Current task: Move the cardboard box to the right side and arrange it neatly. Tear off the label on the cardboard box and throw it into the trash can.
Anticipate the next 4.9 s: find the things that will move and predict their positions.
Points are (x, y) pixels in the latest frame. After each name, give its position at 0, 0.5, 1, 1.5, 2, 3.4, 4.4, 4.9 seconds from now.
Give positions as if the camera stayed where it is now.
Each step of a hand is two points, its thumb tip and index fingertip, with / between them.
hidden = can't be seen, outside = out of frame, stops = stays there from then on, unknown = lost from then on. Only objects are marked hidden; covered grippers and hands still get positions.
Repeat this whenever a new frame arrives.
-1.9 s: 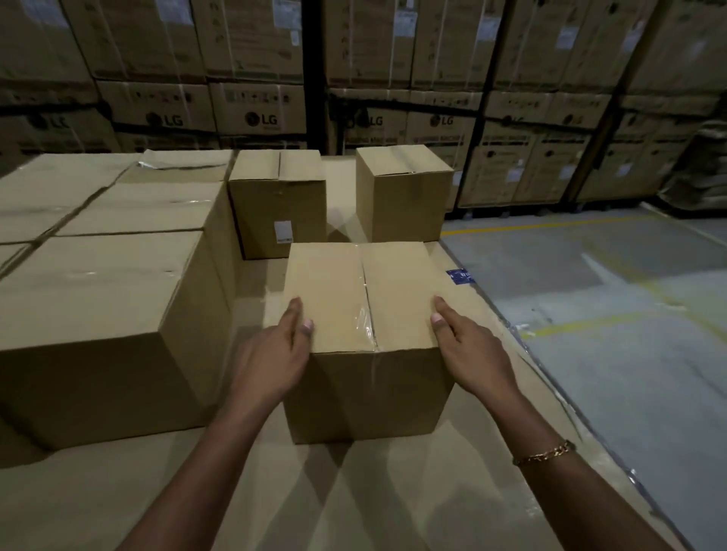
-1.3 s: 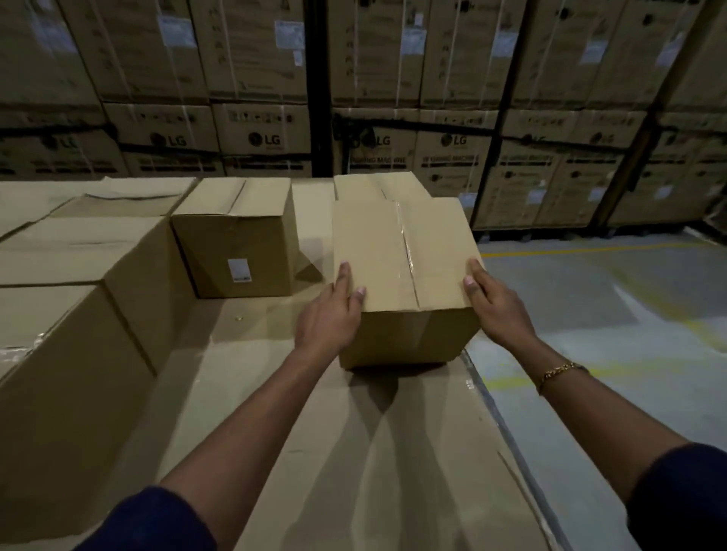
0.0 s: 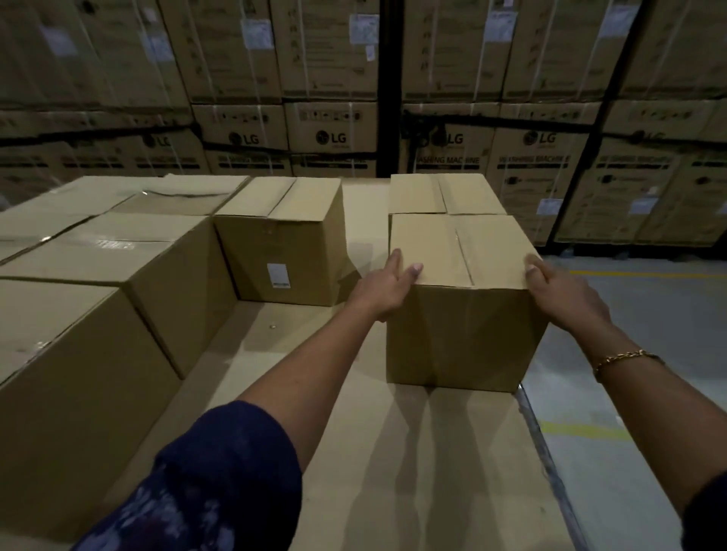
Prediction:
taped cardboard box: (284, 239) (284, 239) (280, 237) (280, 238) (281, 278) outside outside outside
white and blue barcode label with tape: (278, 275) (278, 275) (278, 275) (278, 275) (278, 275) (278, 275) outside outside
left hand: (417, 264)/(396, 247) (278, 299)/(267, 279) (244, 243)/(236, 228) (217, 224)/(201, 207) (195, 265)/(194, 247) outside outside outside
right hand: (534, 264)/(532, 256) (383, 245)/(397, 218) (286, 226)/(305, 212) (300, 232)/(315, 240) (305, 267)/(319, 250) outside outside outside

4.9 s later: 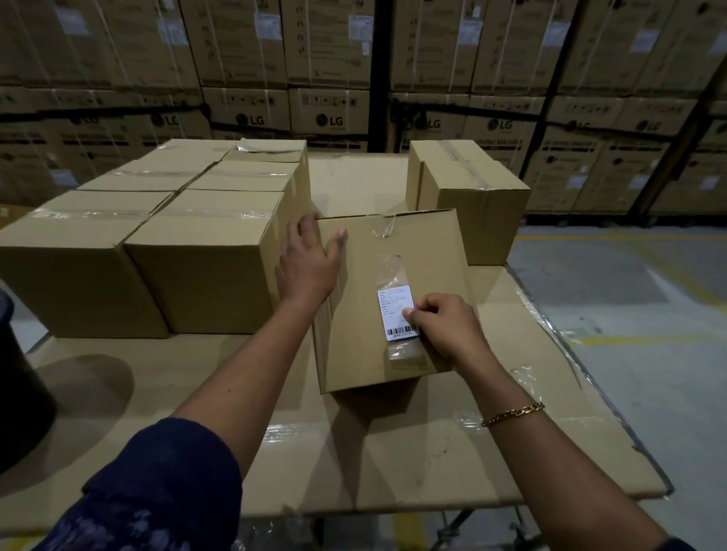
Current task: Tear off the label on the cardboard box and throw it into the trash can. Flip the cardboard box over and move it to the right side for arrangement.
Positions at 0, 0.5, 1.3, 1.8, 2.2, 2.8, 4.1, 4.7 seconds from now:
taped cardboard box: (392, 299) (392, 302) (394, 329) (386, 320) (386, 320) (386, 320) (389, 298) (370, 309)
white and blue barcode label with tape: (398, 312) (432, 293) (367, 296) (194, 284) outside hidden hidden hidden
left hand: (338, 230)/(314, 216) (340, 228)/(312, 217) (343, 307)/(324, 286) (233, 362)/(214, 342) (53, 415)/(53, 403) (314, 351)/(299, 279) (350, 221)/(341, 217) (340, 253)/(326, 247)
right hand: (407, 309)/(416, 322) (447, 297)/(444, 302) (387, 305)/(381, 297) (145, 299)/(149, 292) outside (299, 276)/(293, 280) (417, 266)/(472, 236) (395, 355)/(411, 338)

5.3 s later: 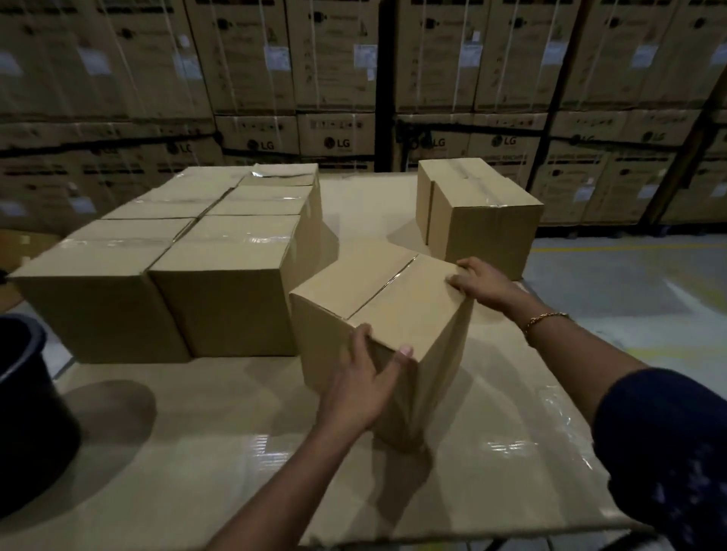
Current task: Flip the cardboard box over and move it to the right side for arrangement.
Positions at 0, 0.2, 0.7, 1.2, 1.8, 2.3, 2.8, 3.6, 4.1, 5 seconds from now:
taped cardboard box: (383, 335) (392, 336) (389, 337) (400, 313) (475, 302) (520, 274) (512, 273) (526, 269) stops
taped cardboard box: (227, 284) (227, 284) (227, 284) (227, 284) (227, 284) (227, 284) (227, 284) (227, 284) (247, 280) (349, 326)
left hand: (405, 346)/(370, 323) (360, 325)/(333, 302) (383, 327)/(365, 319) (350, 281)/(337, 267) (445, 264)/(432, 251) (507, 240)/(490, 228) (502, 236)/(484, 228) (304, 233)/(301, 231) (184, 247)/(177, 236) (279, 310)/(283, 292)
right hand: (446, 277)/(456, 267) (443, 297)/(467, 295) (462, 267)/(469, 263) (453, 272)/(464, 273) (541, 270)/(549, 254) (597, 245)/(600, 236) (586, 238)/(585, 233) (389, 217)/(393, 200) (271, 250)/(296, 235) (385, 301)/(403, 281)

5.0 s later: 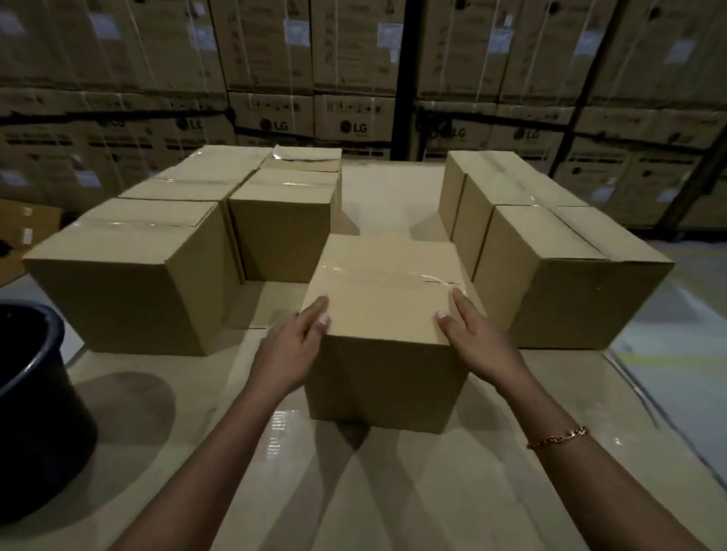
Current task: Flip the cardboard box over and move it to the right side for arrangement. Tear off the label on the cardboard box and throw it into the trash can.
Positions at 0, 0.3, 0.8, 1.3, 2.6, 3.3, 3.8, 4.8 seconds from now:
taped cardboard box: (386, 329) (380, 346) (369, 335) (377, 344) (353, 333) (348, 300) (352, 290) (351, 290)
white and blue barcode label with tape: hidden hidden hidden (354, 312) (354, 312) (354, 312) (354, 312) (347, 260)
left hand: (323, 313)/(324, 292) (291, 294)/(272, 278) (349, 335)/(324, 310) (318, 296)/(301, 287) (300, 246)/(279, 232) (292, 218)/(273, 191) (300, 213)/(284, 191) (306, 209)/(293, 194)
right hand: (439, 309)/(455, 286) (443, 319)/(452, 299) (447, 317)/(452, 300) (436, 298)/(435, 310) (416, 252)/(424, 228) (330, 236)/(322, 220) (339, 226)/(338, 224) (353, 228)/(348, 194)

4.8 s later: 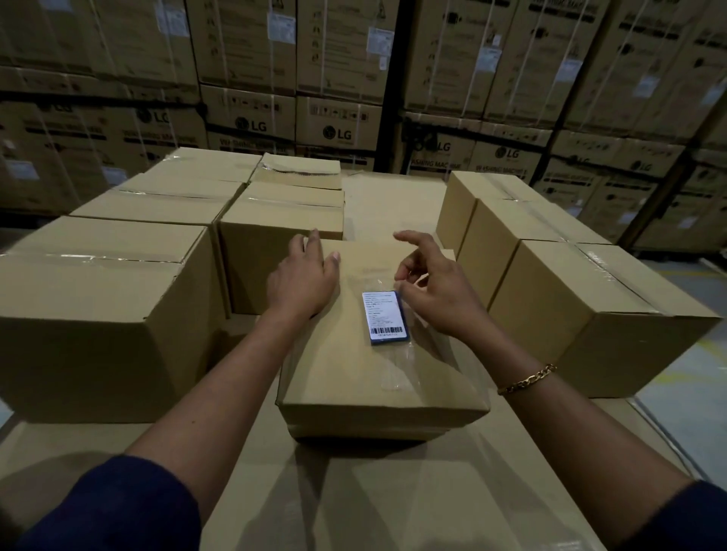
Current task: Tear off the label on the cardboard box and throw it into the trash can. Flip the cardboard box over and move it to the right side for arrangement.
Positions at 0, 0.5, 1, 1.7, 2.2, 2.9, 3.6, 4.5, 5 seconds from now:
taped cardboard box: (381, 347) (380, 347) (378, 346) (389, 372) (394, 376) (376, 421) (376, 421) (388, 380) (422, 381)
white and blue barcode label with tape: (385, 316) (385, 315) (390, 306) (401, 326) (471, 304) (47, 489) hidden hidden hidden
left hand: (334, 250)/(313, 228) (334, 250)/(313, 226) (334, 250)/(313, 227) (362, 275)/(327, 253) (352, 289)/(327, 270) outside (242, 336)/(250, 325) (345, 331)/(339, 304) (348, 448)/(316, 383)
right hand: (400, 281)/(395, 238) (387, 273)/(388, 263) (397, 256)/(399, 256) (408, 334)/(407, 315) (490, 314)/(485, 303) (75, 541)/(41, 535) (283, 337)/(293, 311) (414, 329)/(448, 303) (483, 441)/(506, 405)

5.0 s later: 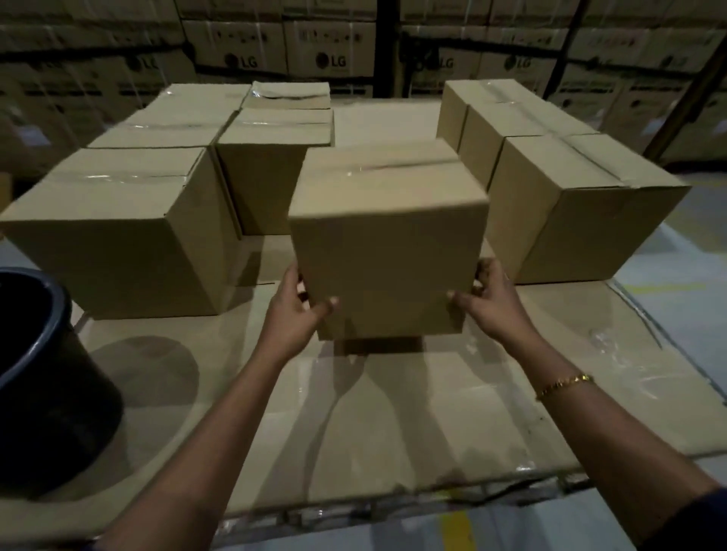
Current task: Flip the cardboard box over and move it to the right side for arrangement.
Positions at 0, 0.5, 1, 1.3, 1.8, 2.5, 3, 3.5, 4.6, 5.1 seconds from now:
taped cardboard box: (389, 239) (385, 305) (396, 276) (430, 202) (443, 133) (420, 103) (413, 122) stops
taped cardboard box: (273, 165) (273, 165) (273, 165) (273, 165) (273, 165) (273, 165) (273, 165) (273, 165) (332, 182) (386, 259)
left hand: (336, 298)/(307, 254) (304, 299)/(266, 302) (374, 272)/(313, 262) (395, 220)/(366, 187) (407, 172)/(401, 135) (394, 121)/(386, 99) (400, 141)/(394, 125) (378, 122)/(374, 111) (288, 139)/(277, 134) (317, 212)/(320, 201)
right hand: (446, 291)/(468, 264) (481, 340)/(476, 356) (448, 234)/(449, 208) (485, 204)/(492, 178) (487, 180)/(493, 144) (457, 120)/(460, 103) (449, 131)/(450, 108) (404, 134)/(405, 116) (369, 145)/(378, 138) (443, 242)/(448, 209)

